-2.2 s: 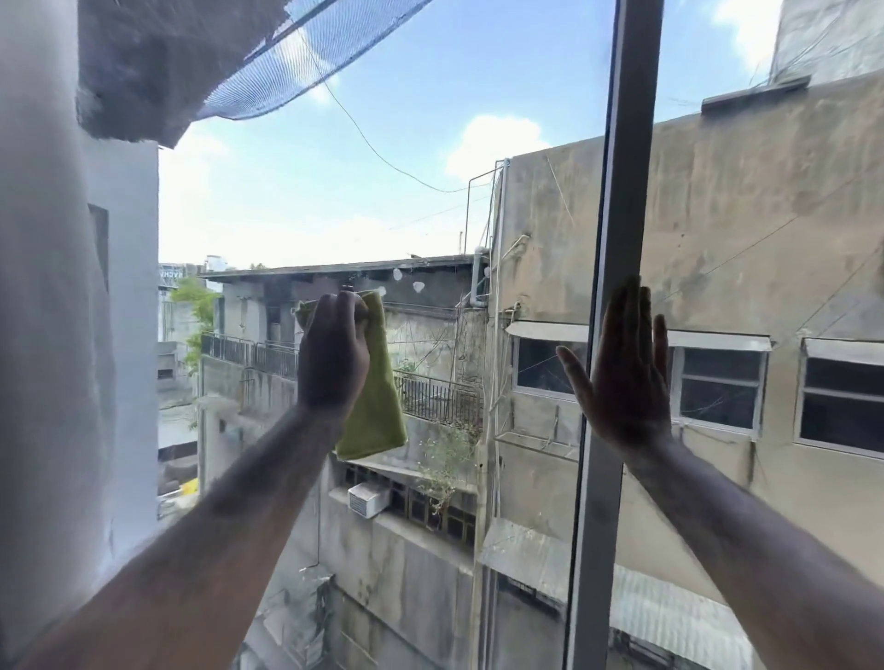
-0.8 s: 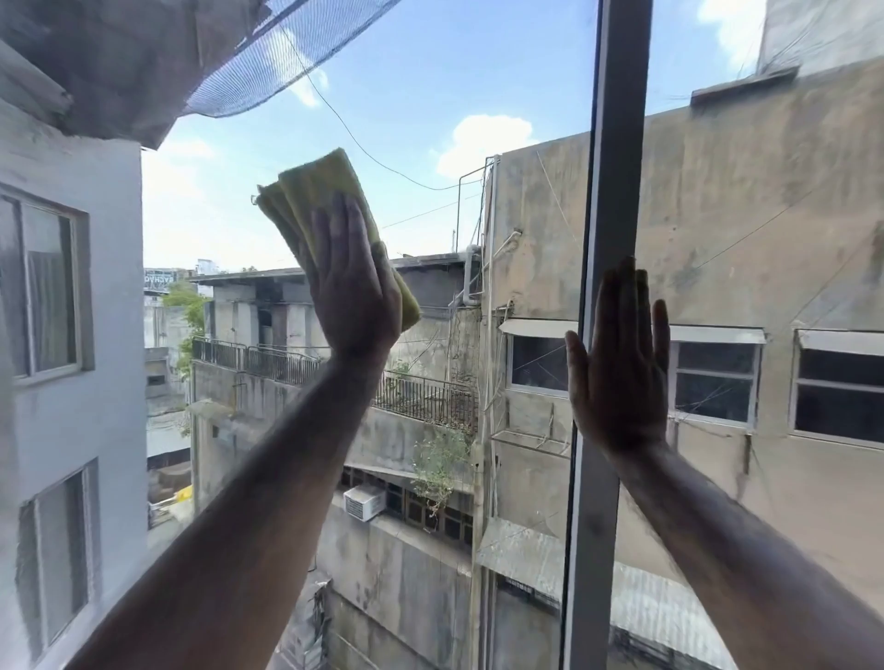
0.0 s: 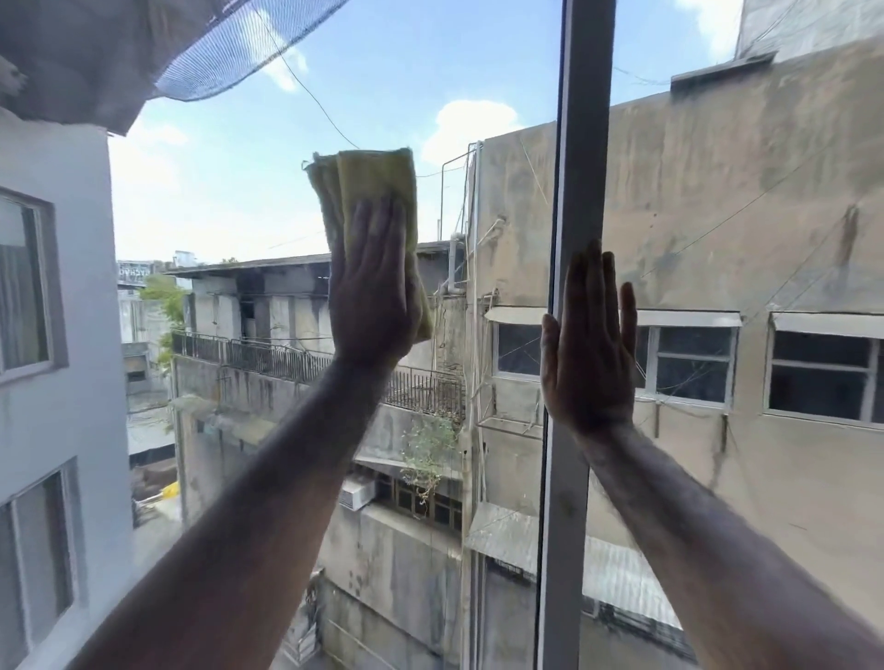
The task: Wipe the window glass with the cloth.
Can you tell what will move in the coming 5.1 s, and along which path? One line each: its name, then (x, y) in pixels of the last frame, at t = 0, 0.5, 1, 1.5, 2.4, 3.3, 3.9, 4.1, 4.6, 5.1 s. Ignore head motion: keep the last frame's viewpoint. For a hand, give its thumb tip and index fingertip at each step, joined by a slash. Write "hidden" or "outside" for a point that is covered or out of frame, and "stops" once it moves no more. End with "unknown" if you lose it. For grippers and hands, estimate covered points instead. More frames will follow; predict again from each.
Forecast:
folded green cloth: (373, 246) (344, 309) (375, 310) (237, 278) (451, 298) (333, 391) (386, 315) (388, 320) (387, 321) (396, 372)
left hand: (397, 252)/(389, 200) (379, 309)/(344, 267) (414, 309)/(383, 264) (275, 271)/(227, 229) (493, 332)/(489, 271) (364, 409)/(360, 358) (445, 333)/(407, 275) (387, 299)/(404, 273) (366, 267)/(370, 241) (362, 339)/(342, 325)
right hand: (564, 312)/(592, 256) (565, 311)/(594, 255) (563, 314)/(593, 256) (564, 313)/(593, 254) (565, 314)/(593, 257) (566, 314)/(593, 256) (566, 314)/(593, 257) (565, 314)/(594, 256) (563, 317)/(591, 256) (405, 430)/(428, 391)

